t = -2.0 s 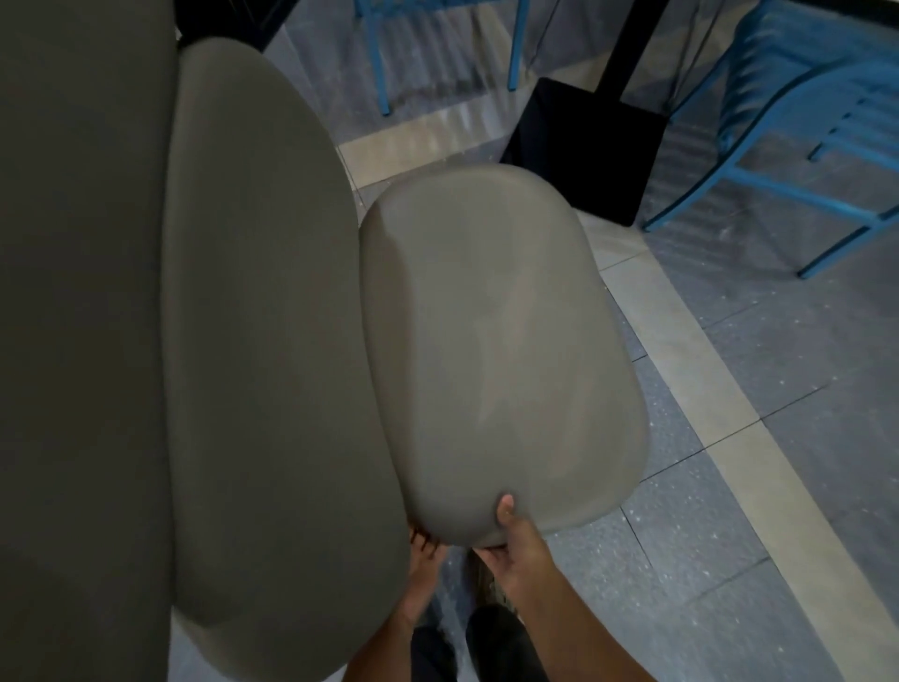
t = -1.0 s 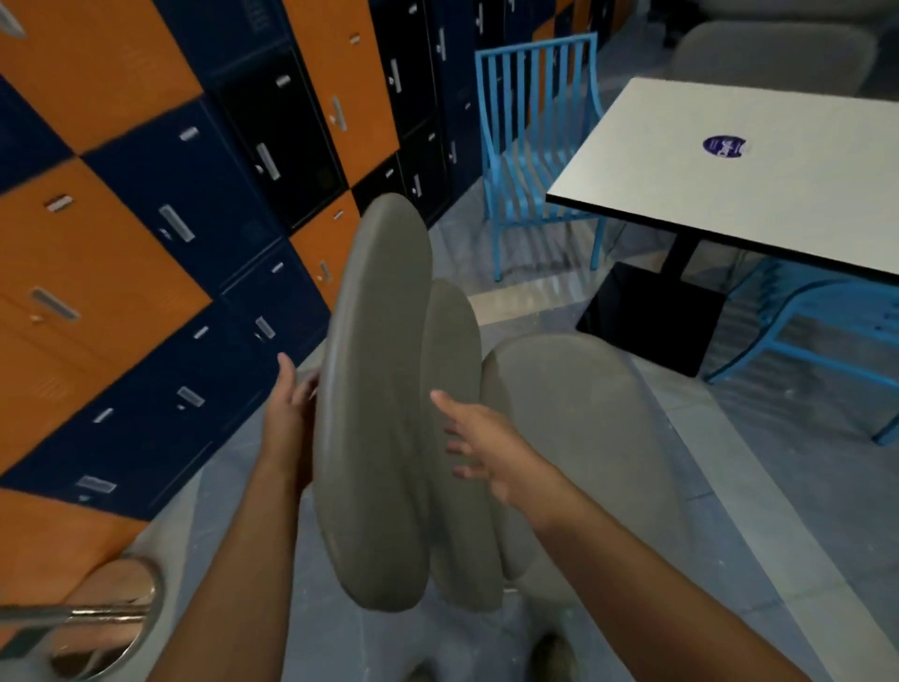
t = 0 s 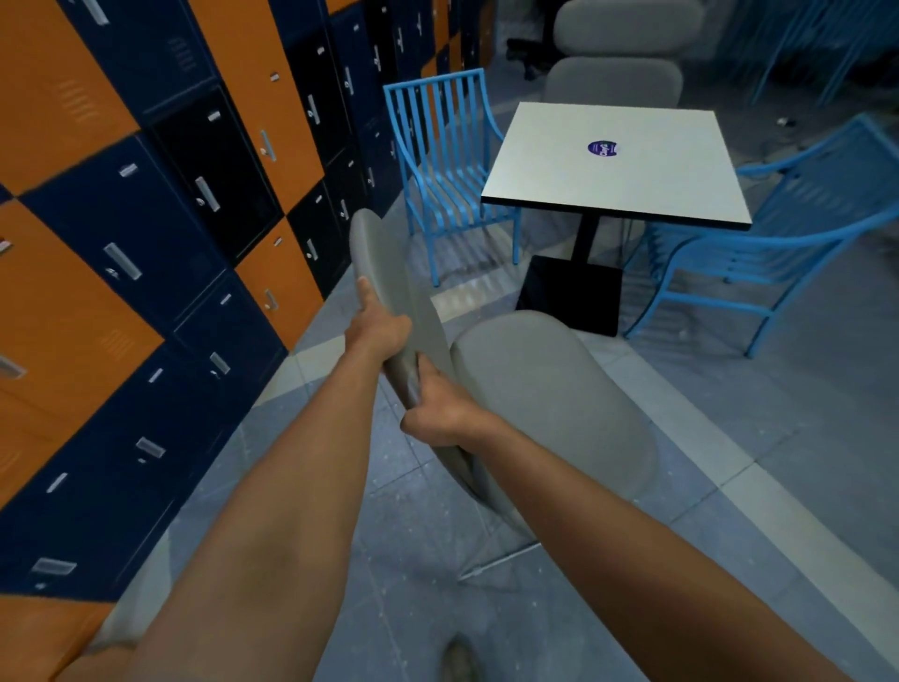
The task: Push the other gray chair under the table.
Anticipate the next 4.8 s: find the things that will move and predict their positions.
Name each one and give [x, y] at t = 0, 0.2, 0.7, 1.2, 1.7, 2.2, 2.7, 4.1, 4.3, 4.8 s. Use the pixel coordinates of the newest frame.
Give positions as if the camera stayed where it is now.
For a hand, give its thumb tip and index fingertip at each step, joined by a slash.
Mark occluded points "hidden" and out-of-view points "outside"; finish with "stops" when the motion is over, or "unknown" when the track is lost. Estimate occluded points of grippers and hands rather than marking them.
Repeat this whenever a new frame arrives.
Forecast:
gray padded high-back chair: [478, 387] [476, 397] [482, 441] [506, 484] [509, 492] [517, 477] [538, 454] [587, 396] [587, 399] [590, 385]
left hand: [400, 323]/[358, 278] [396, 342]/[352, 296] [427, 425]/[359, 384] [484, 502]/[402, 467] [547, 655]/[529, 537] [542, 617]/[535, 541] [638, 543]/[609, 476] [621, 328]/[581, 361] [596, 333]/[573, 353] [601, 307]/[574, 331]
right hand: [407, 421]/[423, 348] [415, 448]/[423, 376] [495, 574]/[466, 468] [595, 681]/[536, 548] [615, 646]/[610, 623] [609, 607]/[635, 633] [704, 497]/[727, 530] [691, 378]/[710, 380] [672, 356]/[700, 381] [671, 319]/[702, 353]

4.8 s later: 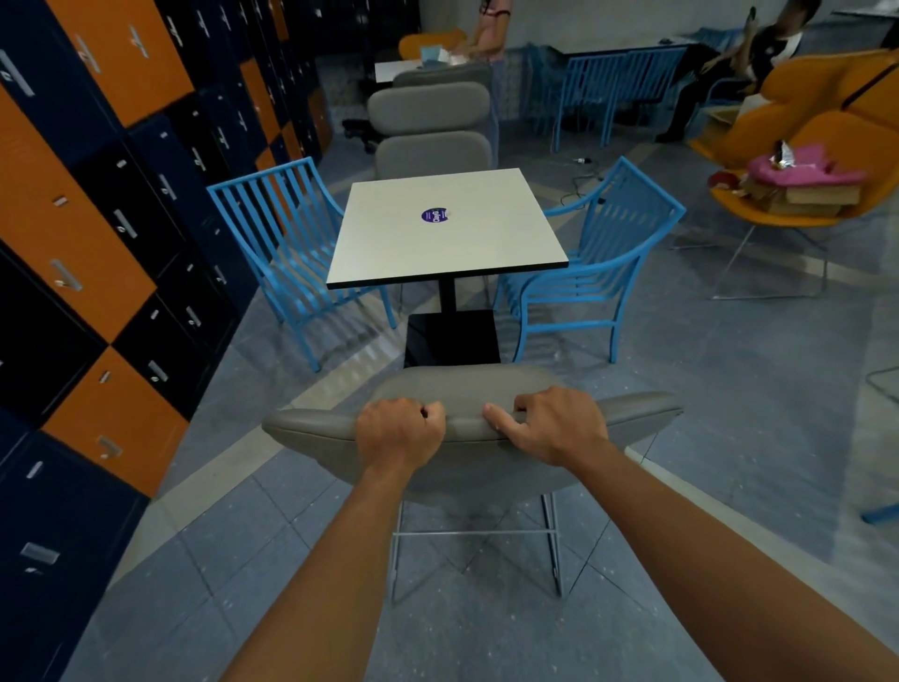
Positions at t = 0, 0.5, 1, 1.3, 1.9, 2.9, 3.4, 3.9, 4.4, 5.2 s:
gray padded high-back chair: [471, 453] [472, 401] [458, 349] [457, 333] [466, 310] [464, 314] [468, 312] [467, 314] [435, 319] [502, 401]
left hand: [425, 407]/[410, 435] [429, 357]/[416, 383] [426, 312]/[412, 340] [429, 298]/[416, 326] [432, 284]/[421, 304] [432, 287]/[422, 309] [433, 285]/[420, 308] [434, 285]/[419, 309] [395, 287]/[387, 307] [228, 285]/[228, 303]
right hand: [487, 407]/[530, 424] [484, 355]/[521, 370] [472, 307]/[508, 330] [472, 292]/[502, 313] [476, 275]/[512, 299] [478, 277]/[512, 301] [478, 278]/[511, 301] [480, 279]/[511, 302] [410, 284]/[435, 312] [265, 269]/[292, 285]

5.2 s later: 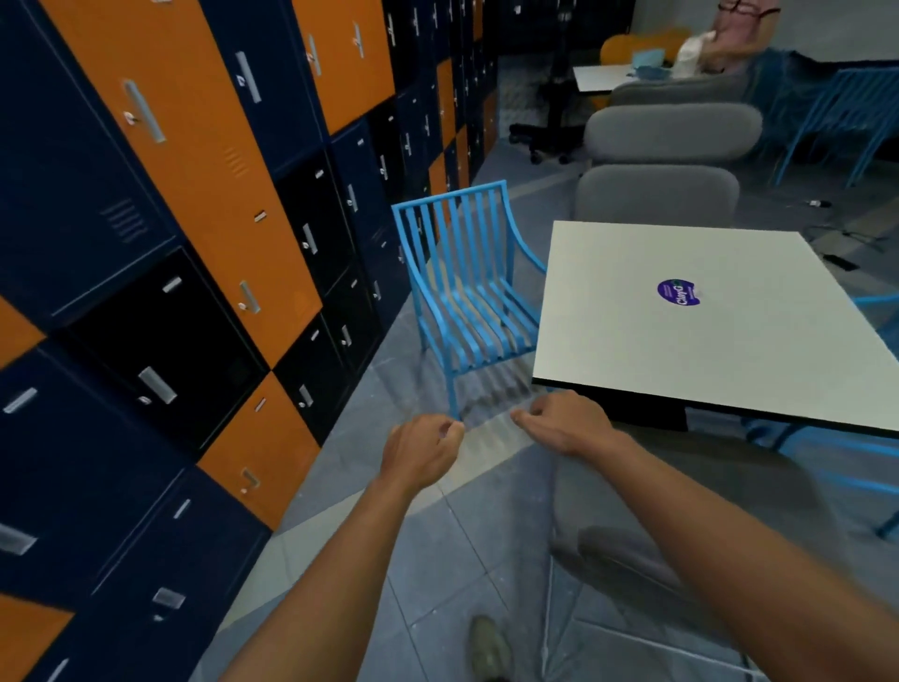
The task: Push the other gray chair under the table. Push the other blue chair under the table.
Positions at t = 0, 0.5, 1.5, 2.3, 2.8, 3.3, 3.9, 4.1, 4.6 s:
blue slatted metal armchair: [475, 302] [475, 302] [475, 302] [475, 302] [474, 290] [477, 299] [473, 301] [468, 304] [456, 317]
left hand: [456, 424]/[449, 449] [396, 336]/[395, 332] [395, 236]/[398, 236] [408, 195]/[411, 194] [410, 199]/[410, 200] [405, 206]/[407, 209] [390, 223]/[392, 224] [382, 231]/[383, 232] [372, 248]/[373, 249]
right hand: [512, 409]/[536, 431] [441, 318]/[458, 329] [418, 224]/[429, 229] [429, 183]/[435, 183] [417, 190]/[417, 184] [413, 199]/[415, 201] [400, 211]/[400, 212] [393, 218]/[392, 219] [383, 235]/[380, 235]

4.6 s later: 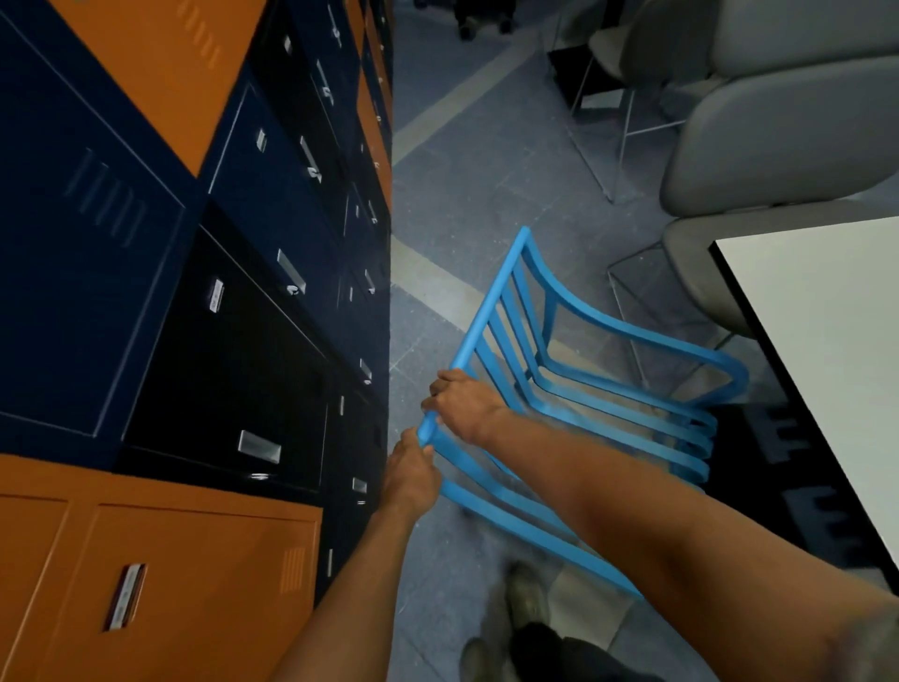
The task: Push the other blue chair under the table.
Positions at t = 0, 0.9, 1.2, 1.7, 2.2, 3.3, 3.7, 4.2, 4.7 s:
blue slatted metal armchair: [541, 419] [525, 441] [523, 449] [515, 454] [498, 465] [544, 452] [555, 451] stops
left hand: [427, 446]/[422, 437] [413, 569]/[409, 555] [411, 604]/[386, 564] [511, 650]/[527, 605] [528, 630]/[536, 596] [655, 620]/[650, 594] [687, 624]/[680, 595] stops
right hand: [441, 409]/[426, 399] [415, 522]/[395, 512] [430, 566]/[396, 529] [601, 645]/[616, 604] [626, 643]/[636, 624] [745, 596]/[742, 602] [772, 604]/[770, 604] [744, 603]/[757, 590] [750, 604]/[759, 594]

